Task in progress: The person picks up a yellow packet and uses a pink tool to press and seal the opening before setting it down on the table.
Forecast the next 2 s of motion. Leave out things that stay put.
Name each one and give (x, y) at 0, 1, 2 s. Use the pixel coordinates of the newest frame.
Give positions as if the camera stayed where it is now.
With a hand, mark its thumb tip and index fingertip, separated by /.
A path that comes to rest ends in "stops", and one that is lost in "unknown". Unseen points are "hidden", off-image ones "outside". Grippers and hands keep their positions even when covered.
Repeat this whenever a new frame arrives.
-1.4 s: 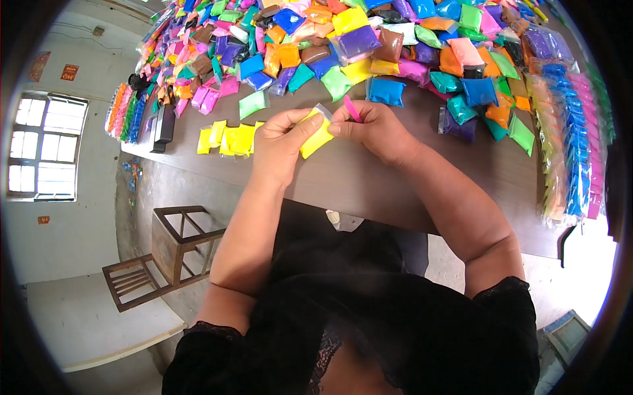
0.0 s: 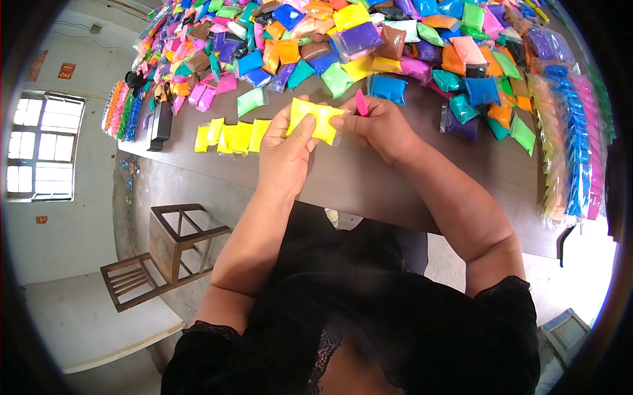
yellow packet: (315, 120) (328, 132) (331, 128)
left hand: (307, 116)/(304, 95) (343, 144)/(343, 130) (318, 128)/(328, 117)

